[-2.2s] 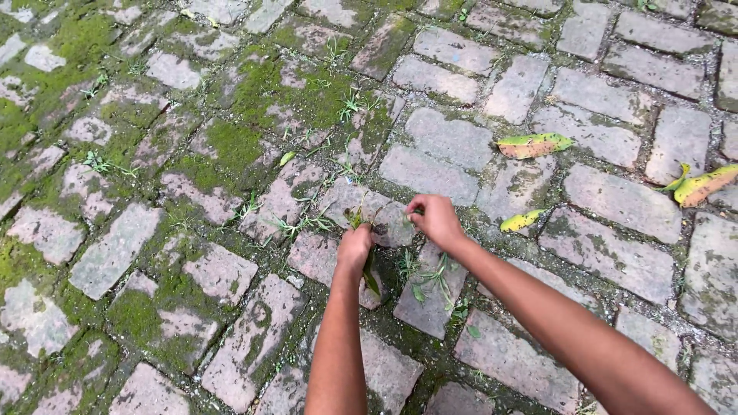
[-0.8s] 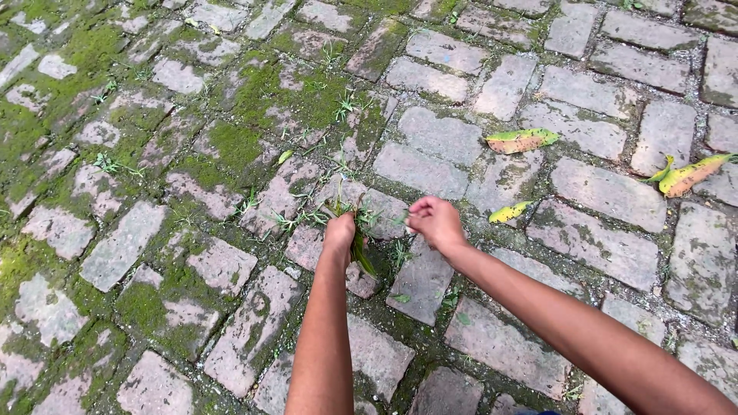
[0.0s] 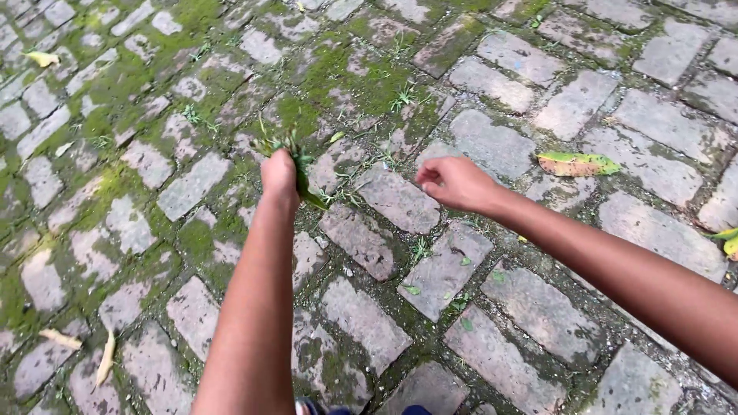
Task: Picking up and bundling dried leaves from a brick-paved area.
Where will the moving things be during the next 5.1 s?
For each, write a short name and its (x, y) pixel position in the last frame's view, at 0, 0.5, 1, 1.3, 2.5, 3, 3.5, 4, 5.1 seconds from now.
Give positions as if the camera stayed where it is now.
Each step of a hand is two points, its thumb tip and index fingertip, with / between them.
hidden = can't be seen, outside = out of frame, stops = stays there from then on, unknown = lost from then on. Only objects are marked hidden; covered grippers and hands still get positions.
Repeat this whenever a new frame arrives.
bundle of leaves and weeds: (293, 167) (332, 139) (380, 157) (356, 160) (349, 161) (343, 159) (302, 128) (290, 129) (323, 138)
left hand: (285, 151)/(294, 158) (328, 122)/(336, 131) (375, 139)/(379, 152) (353, 146)/(361, 156) (344, 143)/(349, 155) (337, 145)/(339, 157) (302, 128)/(307, 137) (289, 129)/(291, 132) (319, 138)/(318, 142)
right hand: (425, 186)/(420, 181) (406, 244)/(385, 239) (333, 229)/(322, 213) (348, 223)/(342, 213) (368, 203)/(368, 197) (365, 214)/(372, 216) (339, 193)/(346, 188) (315, 178)/(316, 177) (405, 172)/(402, 162)

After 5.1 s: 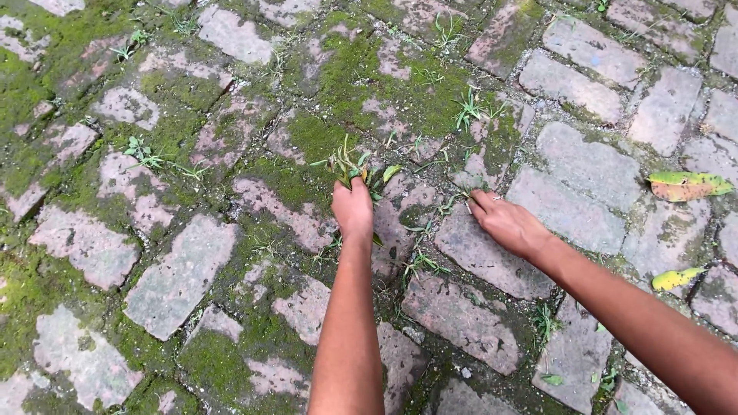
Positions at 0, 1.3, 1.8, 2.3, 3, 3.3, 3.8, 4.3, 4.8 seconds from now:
bundle of leaves and weeds: (355, 176) (434, 198) (379, 183) (392, 185) (391, 186) (387, 186) (390, 185) (395, 184) (386, 188)
left hand: (353, 179)/(344, 180) (432, 171)/(452, 179) (381, 168)/(384, 184) (393, 171)/(384, 182) (393, 172)/(383, 183) (392, 173)/(389, 186) (394, 170)/(383, 181) (400, 172)/(394, 186) (391, 174)/(382, 184)
right hand: (482, 216)/(470, 201) (448, 188)/(450, 186) (432, 240)/(439, 234) (426, 232)/(426, 227) (424, 241)/(427, 235) (452, 249)/(443, 236) (422, 239)/(419, 240) (414, 252)/(420, 240) (438, 299)/(443, 294)

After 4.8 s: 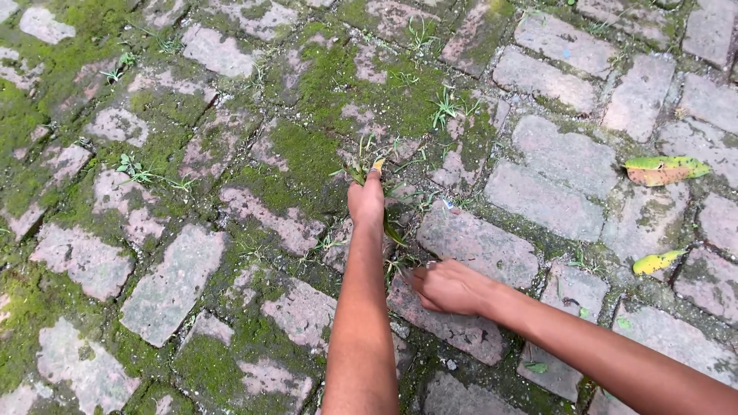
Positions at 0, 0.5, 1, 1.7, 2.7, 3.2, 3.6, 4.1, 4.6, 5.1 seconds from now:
bundle of leaves and weeds: (371, 184) (378, 189) (378, 189) (409, 204) (505, 204) (569, 220) (613, 171) (638, 160) (595, 171) (670, 180)
small yellow leaf: (656, 263) (656, 263) (656, 263) (656, 263) (611, 269) (636, 207) hidden hidden hidden hidden
left hand: (375, 171)/(368, 182) (380, 173)/(372, 183) (380, 174)/(371, 184) (416, 176)/(416, 190) (528, 176)/(516, 188) (583, 192)/(584, 206) (631, 128)/(636, 144) (683, 137)/(653, 143) (615, 181)/(585, 170) (668, 198)/(652, 169)
right hand: (424, 289)/(429, 284) (423, 215)/(433, 206) (432, 206)/(433, 209) (475, 191)/(475, 188) (662, 289)/(603, 253) (649, 217)/(652, 210) outside outside outside outside

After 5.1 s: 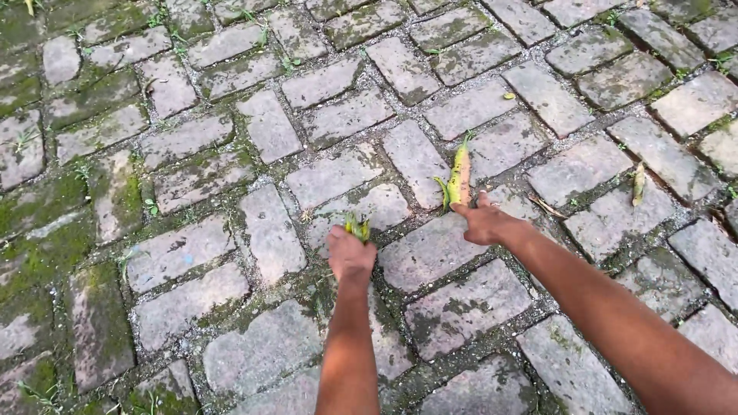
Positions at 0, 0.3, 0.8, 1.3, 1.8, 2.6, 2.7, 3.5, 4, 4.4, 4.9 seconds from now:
bundle of leaves and weeds: (357, 233) (394, 237) (410, 227) (459, 221) (478, 235) (517, 220) (528, 221) (594, 179) (582, 194) (588, 206) (638, 208)
long yellow-orange leaf: (460, 175) (462, 176) (429, 239) hidden hidden hidden hidden hidden hidden hidden hidden
thin dry twig: (547, 206) (547, 206) (547, 206) (547, 206) (522, 207) hidden hidden hidden hidden hidden hidden
small green-brown leaf: hidden hidden hidden hidden hidden outside outside outside outside outside (713, 163)
left hand: (369, 246)/(342, 235) (395, 219)/(392, 220) (415, 206)/(416, 213) (470, 202)/(447, 200) (494, 221)/(472, 220) (539, 209)/(531, 213) (550, 210)/(540, 211) (622, 172)/(614, 172) (603, 192)/(569, 172) (595, 212)/(581, 200) (662, 197)/(657, 204)
right hand: (466, 234)/(452, 202) (439, 233)/(435, 204) (444, 235)/(432, 229) (524, 254)/(511, 246) (537, 254)/(525, 228) outside/(693, 397) outside outside outside outside/(716, 279) (702, 189)/(697, 187)

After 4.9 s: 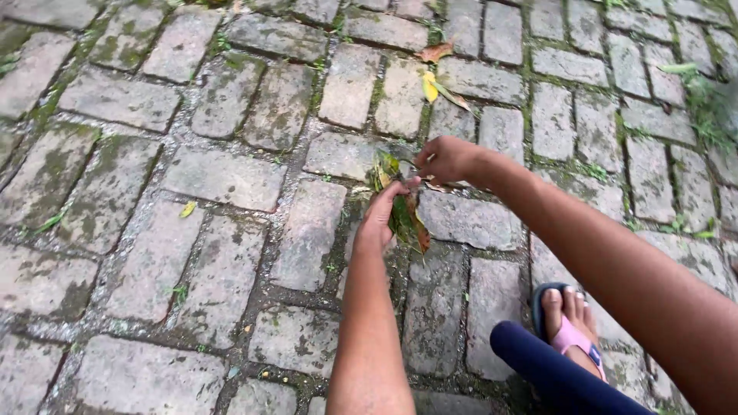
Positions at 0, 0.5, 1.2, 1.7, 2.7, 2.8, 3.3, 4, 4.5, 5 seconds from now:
bundle of leaves and weeds: (400, 202) (347, 198) (360, 170) (401, 162) (413, 152) (417, 146) (412, 148) (403, 137) (398, 114) (430, 65)
pale curled dry leaf: (377, 209) (377, 209) (404, 168) hidden hidden hidden hidden hidden hidden hidden
small green-brown leaf: (409, 175) hidden hidden (448, 108) (464, 112) (472, 107) hidden hidden hidden hidden
bright yellow oval leaf: (430, 86) (430, 86) (430, 86) (430, 86) (441, 100) (443, 89) (442, 78) (443, 159) (449, 83) hidden
reddish-brown dry leaf: (435, 52) (435, 52) (435, 52) (435, 52) (435, 52) (450, 57) (428, 72) (428, 154) (429, 66) (446, 49)
left hand: (406, 185)/(409, 186) (350, 182)/(338, 185) (369, 155)/(366, 161) (412, 141)/(402, 152) (426, 130)/(400, 140) (428, 127)/(419, 135) (423, 134)/(405, 140) (410, 115)/(398, 116) (407, 89)/(397, 91) (427, 33)/(429, 44)
right hand: (423, 173)/(419, 167) (394, 183)/(383, 182) (392, 161)/(401, 164) (447, 120)/(448, 101) (443, 101)/(433, 98) (448, 89)/(437, 84) (444, 77)/(440, 81) (438, 165)/(434, 160) (444, 87)/(438, 69) (440, 33)/(432, 32)

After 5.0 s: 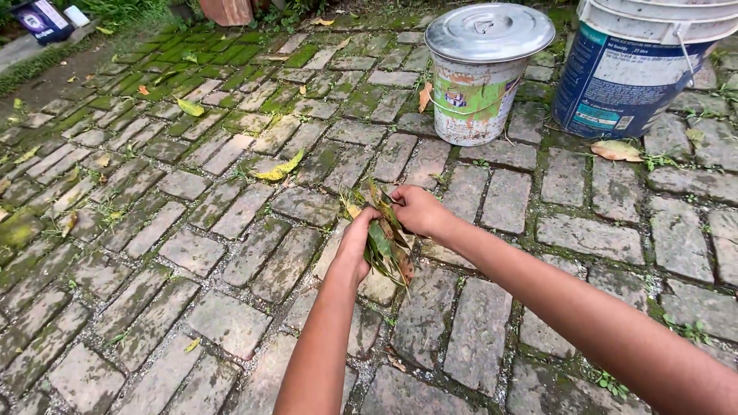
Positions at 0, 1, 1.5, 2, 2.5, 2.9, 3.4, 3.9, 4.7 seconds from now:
bundle of leaves and weeds: (382, 236) (330, 212) (319, 202) (339, 203) (324, 215) (304, 191) (289, 189) (299, 215) (328, 255)
left hand: (376, 212)/(382, 218) (327, 190)/(330, 192) (318, 184)/(304, 188) (325, 178)/(342, 192) (332, 201)/(323, 206) (303, 173)/(307, 177) (289, 164)/(297, 162) (298, 192)/(308, 199) (324, 240)/(315, 245)
right hand: (389, 211)/(387, 207) (335, 212)/(329, 200) (322, 216)/(325, 186) (346, 230)/(344, 193) (332, 247)/(334, 226) (302, 217)/(307, 182) (300, 222)/(292, 174) (322, 227)/(307, 209) (346, 253)/(341, 242)

